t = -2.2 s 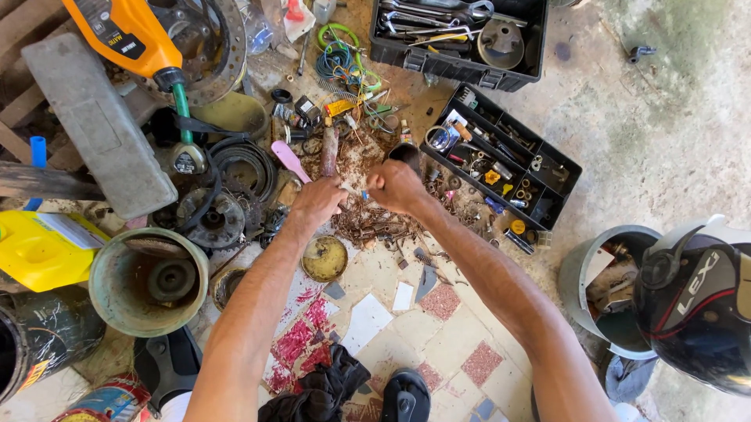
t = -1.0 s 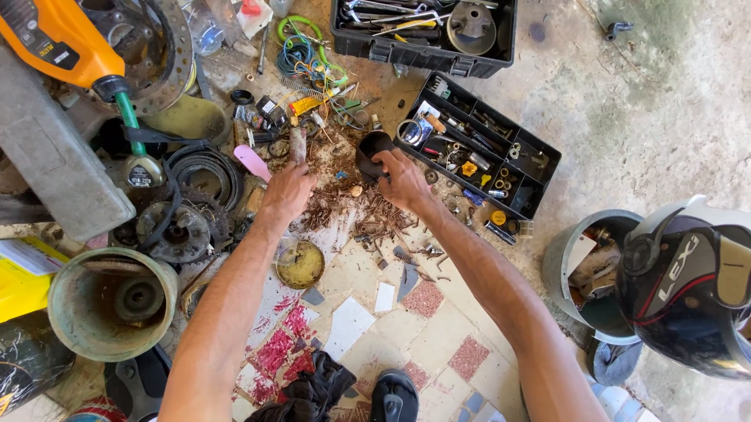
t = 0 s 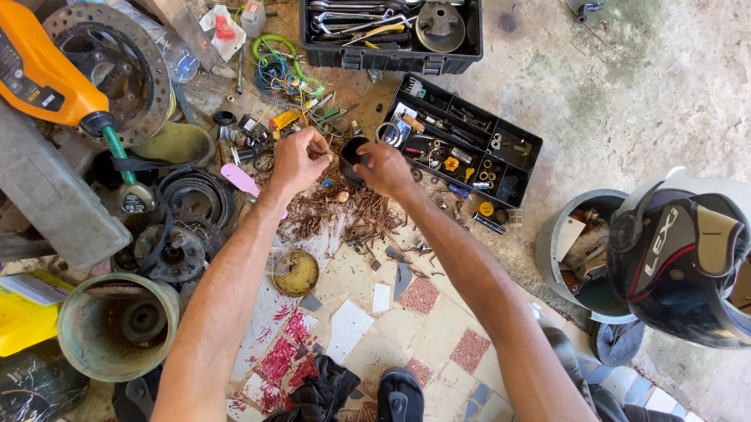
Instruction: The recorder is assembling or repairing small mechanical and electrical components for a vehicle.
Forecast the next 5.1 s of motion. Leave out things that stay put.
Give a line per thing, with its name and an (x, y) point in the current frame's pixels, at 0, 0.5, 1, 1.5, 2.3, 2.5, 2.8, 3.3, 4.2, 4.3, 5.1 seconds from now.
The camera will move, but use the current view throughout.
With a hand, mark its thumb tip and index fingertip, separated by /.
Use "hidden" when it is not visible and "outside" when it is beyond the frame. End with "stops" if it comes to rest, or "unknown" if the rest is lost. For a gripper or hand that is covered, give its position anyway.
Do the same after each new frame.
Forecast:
dark brown cloth: (353, 158) (357, 161) (420, 157) (355, 191) (344, 138) (342, 157) (349, 155) (331, 181) (320, 212) stops
thin rusty nail: (320, 154) (331, 144) (387, 114) (340, 116) (249, 120) (249, 118) (303, 103) (305, 119) (298, 132) (281, 123) outside
left hand: (329, 157)/(325, 150) (336, 156)/(334, 149) (378, 130)/(373, 131) (342, 154)/(339, 148) (249, 145)/(261, 153) (251, 139)/(264, 150) (297, 124)/(309, 128) (306, 135)/(303, 123) (275, 159)/(250, 141) (262, 147)/(235, 127) outside
right hand: (359, 170)/(360, 156) (375, 159)/(377, 158) (450, 116)/(442, 103) (360, 140)/(356, 134) (356, 83)/(348, 84) (333, 123)/(324, 99) (337, 137)/(353, 89) (317, 195)/(323, 152) (340, 118)/(326, 120) (323, 111)/(310, 106) outside

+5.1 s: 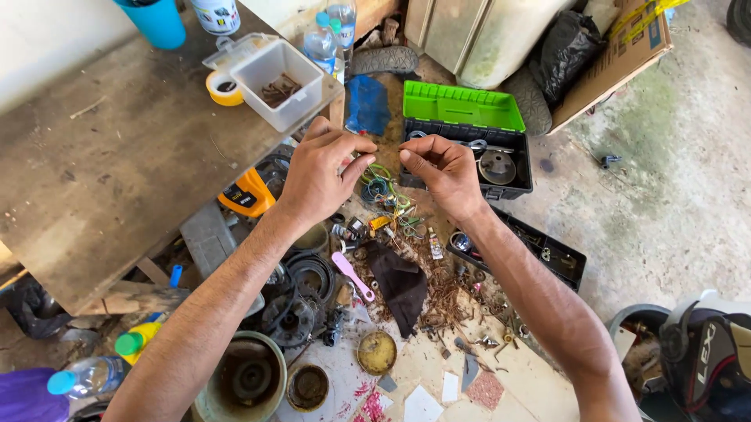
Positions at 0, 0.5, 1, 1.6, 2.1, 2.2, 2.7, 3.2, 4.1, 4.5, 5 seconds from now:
thin rusty nail: (387, 145) (317, 84) hidden hidden hidden hidden hidden hidden hidden hidden hidden
left hand: (373, 160)/(368, 149) (301, 92)/(292, 82) (269, 79)/(259, 45) (338, 80)/(336, 41) (435, 153)/(436, 126) (451, 173)/(455, 147) (520, 247)/(524, 229) (519, 281)/(520, 269) (515, 344)/(518, 334) (504, 336)/(504, 333) (509, 314)/(508, 301)
right hand: (405, 156)/(403, 152) (341, 90)/(340, 87) (318, 76)/(319, 66) (396, 87)/(401, 73) (492, 145)/(500, 128) (511, 167)/(518, 149) (575, 264)/(579, 250) (573, 291)/(575, 285) (535, 338)/(536, 335) (531, 342)/(533, 339) (514, 329)/(515, 324)

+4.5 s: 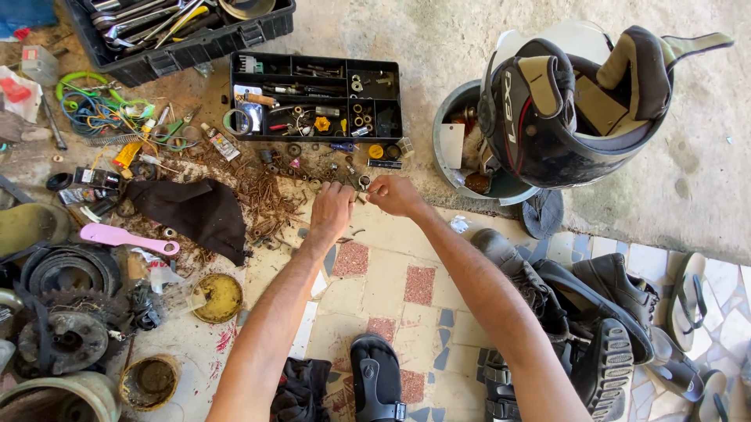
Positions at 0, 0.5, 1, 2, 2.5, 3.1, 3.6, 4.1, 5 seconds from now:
pink plastic brush: (127, 239) (127, 239) (127, 239) (130, 231) (152, 211) (295, 104) (330, 125) (293, 121) (275, 131)
brass threaded fitting: hidden (300, 187) (221, 186) outside outside (154, 138) (204, 138) (159, 137) (96, 130)
left hand: (351, 201)/(349, 198) (310, 194)/(302, 180) (226, 201)/(211, 181) outside outside (157, 148)/(156, 132) (205, 139)/(202, 116) (157, 139)/(152, 118) (99, 140)/(96, 124)
right hand: (368, 197)/(373, 191) (339, 197)/(343, 189) (249, 171)/(240, 192) (114, 252)/(122, 238) (131, 228)/(141, 218) (241, 121)/(246, 158) (303, 144)/(304, 175) (247, 152)/(265, 177) (223, 165)/(244, 187)

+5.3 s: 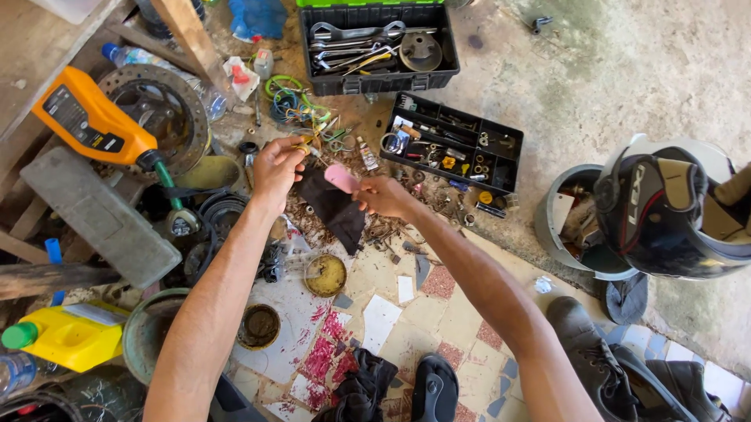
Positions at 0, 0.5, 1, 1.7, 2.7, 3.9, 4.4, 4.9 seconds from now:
dark brown cloth: (333, 209) (331, 202) (332, 204) (408, 152) (454, 140) (314, 209) stops
pink plastic brush: (349, 183) (316, 230) stops
brass threaded fitting: (303, 148) (284, 161) (290, 156) hidden (470, 118) (277, 107) (293, 130) (413, 148)
left hand: (303, 152)/(302, 142) (286, 166)/(286, 155) (294, 159)/(292, 154) (404, 145)/(427, 113) (475, 124)/(468, 108) (273, 114)/(282, 103) (289, 146)/(284, 119) (416, 163)/(406, 150)
right hand: (353, 192)/(354, 201) (329, 196)/(332, 185) (337, 174)/(339, 177) (423, 128)/(429, 131) (489, 122)/(502, 126) (307, 140)/(307, 139) (315, 121)/(309, 136) (427, 141)/(419, 144)

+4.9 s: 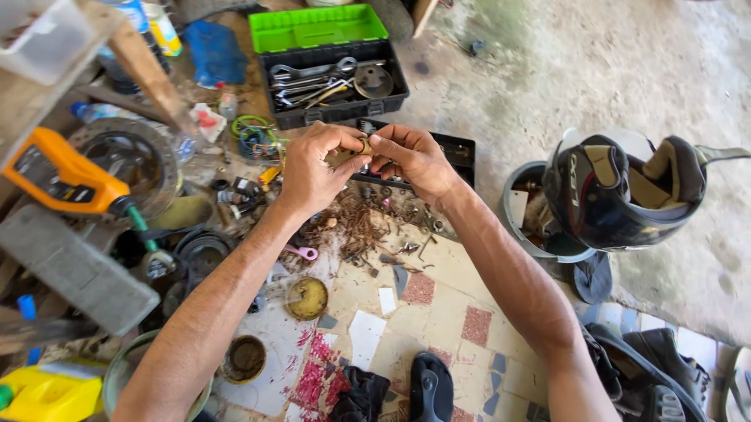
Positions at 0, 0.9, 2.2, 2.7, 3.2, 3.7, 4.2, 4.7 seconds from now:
brass threaded fitting: (365, 147) (463, 159) hidden hidden hidden hidden hidden hidden
small metal nut: hidden hidden hidden hidden hidden (382, 157) (330, 149) (218, 166)
left hand: (369, 158)/(358, 147) (448, 170)/(452, 150) (423, 188)/(431, 163) (400, 201)/(400, 179) (383, 195)/(378, 174) (351, 149)/(345, 127) (332, 161)/(337, 143) (222, 172)/(216, 162)
right hand: (376, 140)/(371, 144) (464, 161)/(470, 151) (447, 180)/(451, 168) (424, 208)/(420, 199) (419, 204)/(410, 200) (390, 159)/(390, 151) (337, 151)/(338, 137) (244, 216)/(241, 210)

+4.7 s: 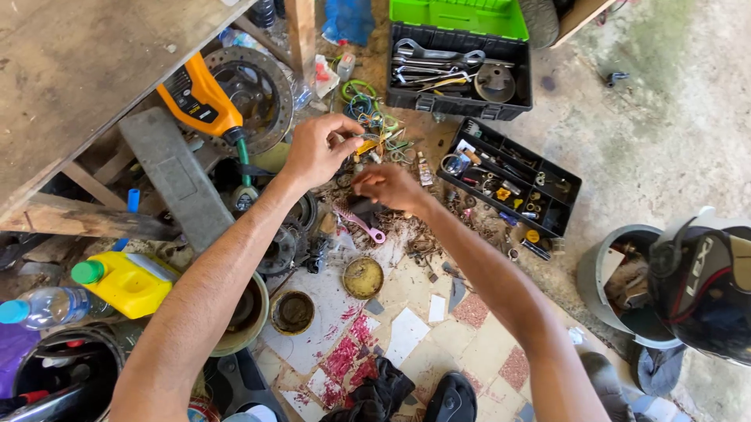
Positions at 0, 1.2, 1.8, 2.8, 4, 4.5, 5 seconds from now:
pink plastic brush: (360, 224) (440, 162) (500, 151) (532, 146) (506, 154) (431, 155) (368, 185)
small metal nut: (360, 136) (404, 134) hidden (470, 138) (469, 133) (403, 130) (342, 165)
left hand: (362, 143)/(359, 132) (403, 143)/(404, 132) (490, 154)/(479, 126) (466, 143)/(472, 132) (462, 143)/(468, 130) (400, 137)/(398, 123) (343, 171)/(340, 161)
right hand: (356, 187)/(353, 180) (447, 170)/(446, 152) (504, 160)/(517, 145) (532, 157)/(551, 142) (502, 160)/(520, 148) (437, 167)/(437, 166) (374, 193)/(380, 189)

